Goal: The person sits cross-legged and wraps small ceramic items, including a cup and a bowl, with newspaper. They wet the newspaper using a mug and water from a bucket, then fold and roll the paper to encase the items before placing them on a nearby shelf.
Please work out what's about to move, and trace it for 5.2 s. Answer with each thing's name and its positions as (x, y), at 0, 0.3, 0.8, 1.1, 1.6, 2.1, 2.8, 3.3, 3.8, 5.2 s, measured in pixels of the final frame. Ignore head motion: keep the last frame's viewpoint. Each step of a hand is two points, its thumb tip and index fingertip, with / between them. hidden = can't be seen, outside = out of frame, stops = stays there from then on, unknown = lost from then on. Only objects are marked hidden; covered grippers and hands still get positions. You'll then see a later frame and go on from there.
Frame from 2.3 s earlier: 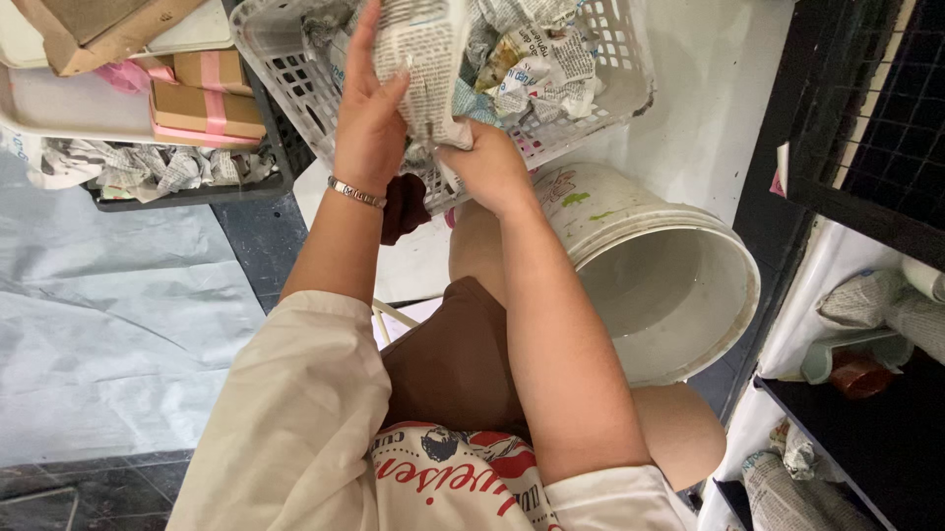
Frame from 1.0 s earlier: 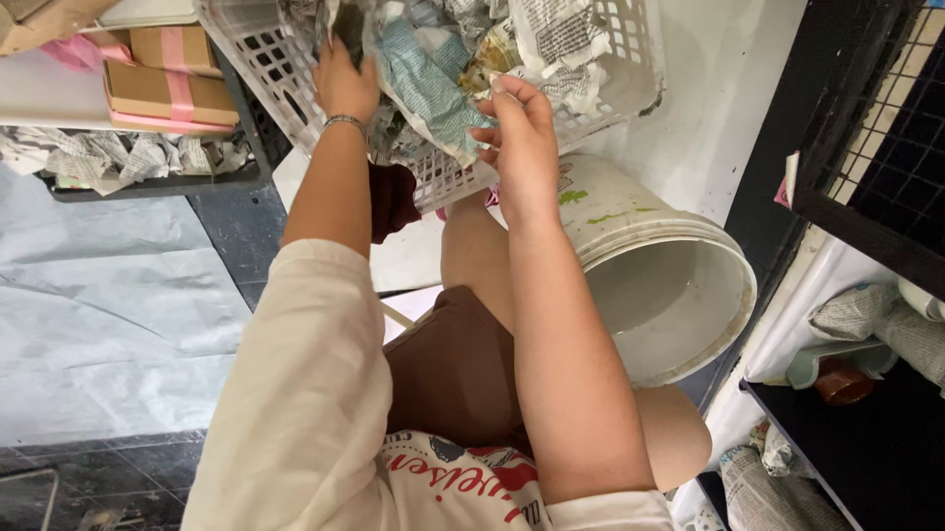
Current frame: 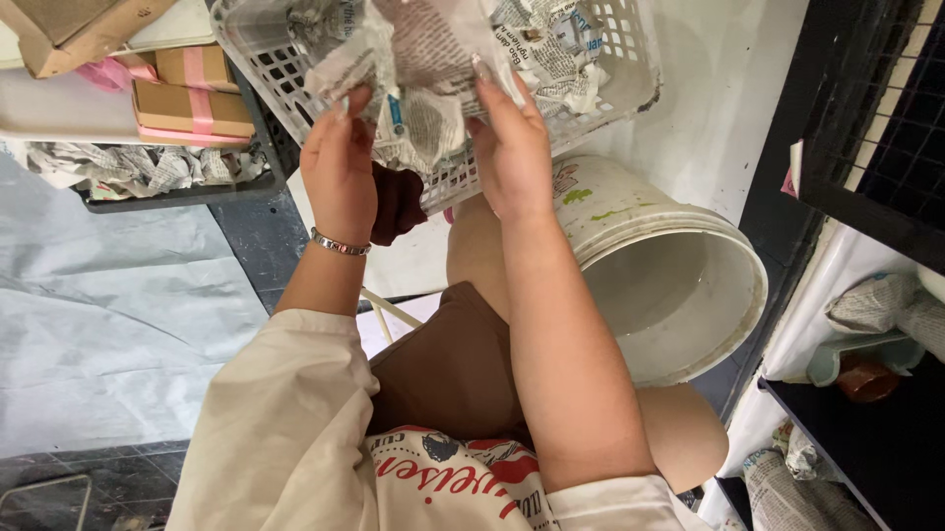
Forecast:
crumpled greyish newspaper piece: (418, 71) (439, 94) (502, 427) (542, 516) (559, 349) (441, 81) hidden hidden hidden hidden
newspaper piece with blue headline: (328, 21) (328, 21) (328, 21) (328, 21) (328, 21) (332, 41) (305, 46) (425, 201) (432, 280) (457, 417)
left hand: (342, 124)/(356, 106) (378, 138)/(356, 126) (404, 406)/(396, 421) (428, 506)/(433, 530) (370, 330)/(389, 321) (343, 96)/(341, 75) (315, 170)/(303, 126) (310, 314)/(328, 314) (371, 357)/(382, 356) (420, 474)/(425, 472)
right hand: (487, 88)/(480, 61) (502, 98)/(491, 59) (536, 491)/(521, 350) (493, 508)/(509, 431) (508, 372)/(527, 347) (462, 178)/(515, 157) (434, 179)/(463, 138) (418, 317)/(429, 265) (453, 403)/(466, 403) outside/(503, 527)

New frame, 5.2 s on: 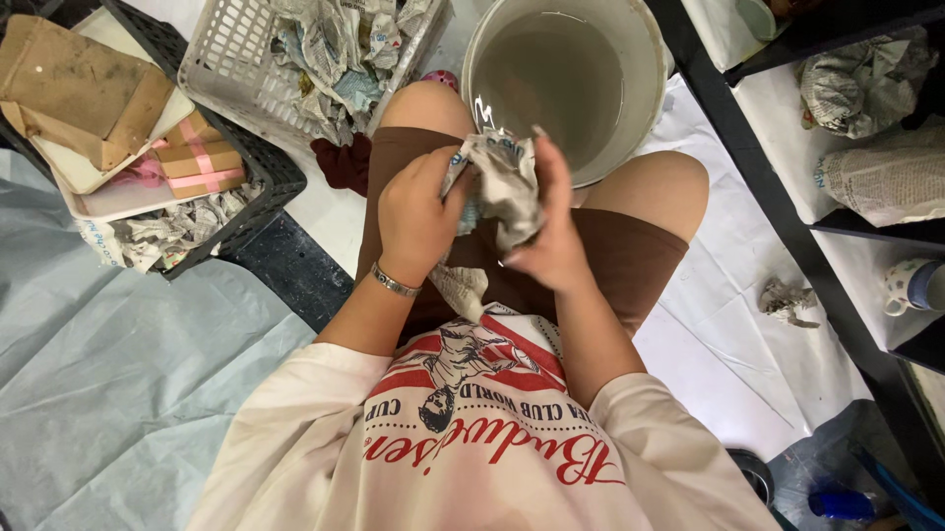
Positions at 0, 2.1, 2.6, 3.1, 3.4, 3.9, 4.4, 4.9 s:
light blue newspaper piece: (351, 81) hidden (396, 121) stops
right hand: (496, 239)/(542, 146) (461, 128)/(454, 116) (464, 121)/(457, 116) (466, 116)/(459, 109) (459, 114)/(450, 107) (455, 125)/(445, 121) (454, 126)/(444, 122) (466, 119)/(461, 116)

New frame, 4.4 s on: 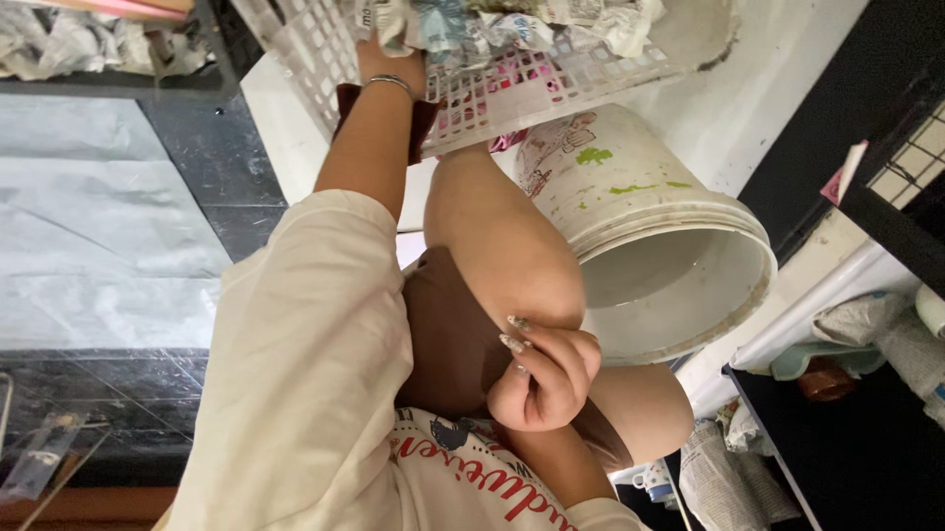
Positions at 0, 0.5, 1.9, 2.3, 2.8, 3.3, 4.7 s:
green newspaper sheet with colour photo: hidden (429, 54) (436, 87) (442, 111) (434, 221) (433, 164) (416, 218)
left hand: (416, 45)/(406, 36) (420, 30)/(406, 29) (415, 119)/(397, 67) (394, 126)/(397, 122) (417, 202)/(419, 188) (371, 163)/(387, 147) (260, 289)/(304, 118)
right hand: (521, 349)/(516, 342) (539, 353)/(537, 346) (529, 369)/(527, 363) (516, 347)/(526, 338) (463, 224)/(479, 172) (509, 168)/(517, 153) (496, 194)/(509, 179)

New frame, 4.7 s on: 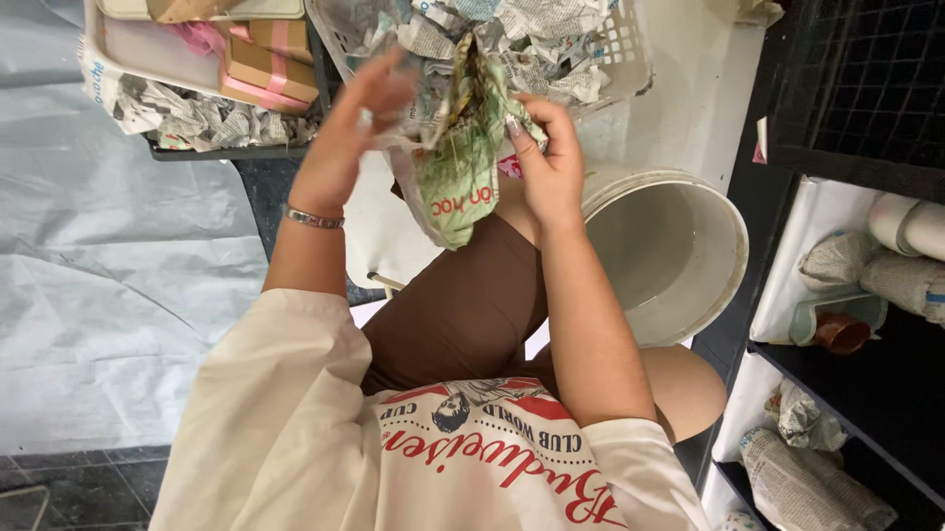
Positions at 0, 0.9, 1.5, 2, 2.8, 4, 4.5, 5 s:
green newspaper sheet with colour photo: (458, 155) (525, 235) (527, 299) (531, 299) (542, 246) (539, 252) stops
left hand: (367, 124)/(391, 54) (457, 224)/(476, 213) (462, 204)/(460, 189) (526, 312)/(539, 290) (544, 290)/(577, 238) (538, 285)/(570, 249) stops
right hand: (515, 127)/(523, 111) (595, 291)/(614, 266) (627, 342)/(632, 330) (576, 314)/(581, 309) (600, 269)/(575, 246) (588, 286)/(616, 270) (615, 290)/(637, 273) (632, 306)/(620, 295)

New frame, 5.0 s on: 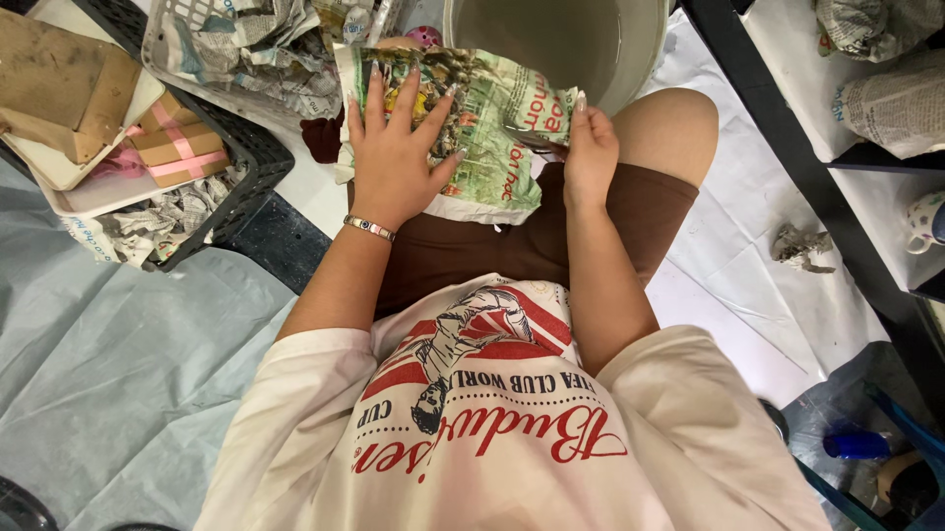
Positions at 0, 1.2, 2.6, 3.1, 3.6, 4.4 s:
teal mug: hidden hidden hidden outside outside (524, 178)
green newspaper sheet with colour photo: (450, 133) (375, 150) (394, 192) (392, 192) (363, 165) (357, 149)
left hand: (458, 153)/(448, 95) (453, 149)/(413, 68) (459, 178)/(432, 113) (453, 179)/(423, 115) (420, 160)/(398, 102) (360, 116)/(318, 97)
right hand: (578, 107)/(563, 110) (477, 198)/(472, 191) unknown

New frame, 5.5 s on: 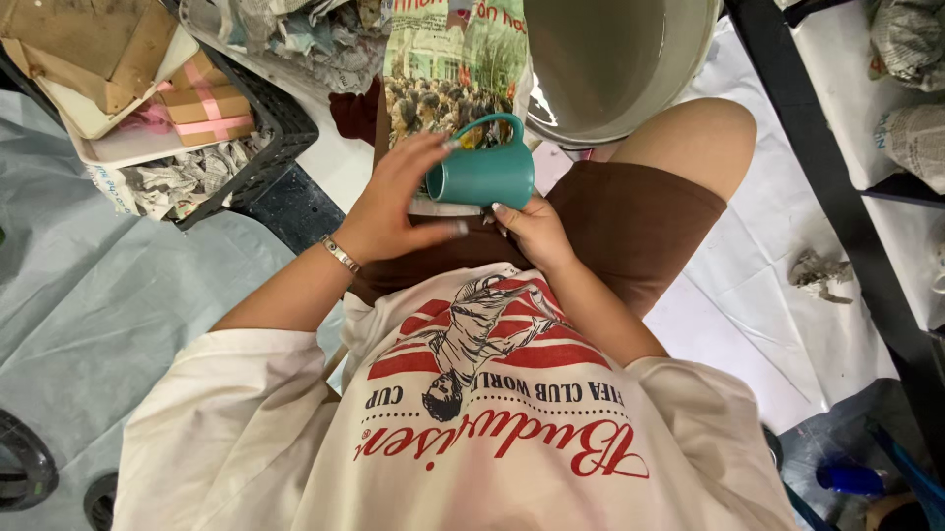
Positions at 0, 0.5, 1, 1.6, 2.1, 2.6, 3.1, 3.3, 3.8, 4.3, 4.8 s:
teal mug: (484, 174) (489, 160) (487, 159) (488, 160) (474, 184) (487, 171) (489, 177) (487, 177) (627, 130) outside outside
green newspaper sheet with colour photo: (450, 81) (456, 82) (454, 60) (448, 65) (450, 85) (458, 96) (459, 100) (462, 87) (475, 125) (483, 131) (483, 148)
left hand: (448, 221)/(444, 153) (454, 215)/(487, 175) (460, 217)/(487, 166) (461, 198)/(481, 150) (438, 209)/(460, 177) (450, 214)/(479, 161) (450, 208)/(481, 169) (454, 221)/(481, 171) (453, 235)/(483, 176) (460, 237)/(493, 190) (467, 250)/(493, 201)
right hand: (499, 205)/(491, 205) (484, 217)/(507, 168) (488, 202)/(490, 180) (488, 206)/(493, 165) (488, 233)/(484, 201) (514, 217)/(526, 207) (515, 233)/(538, 182) (499, 224)/(508, 188) (652, 171)/(657, 155) outside outside

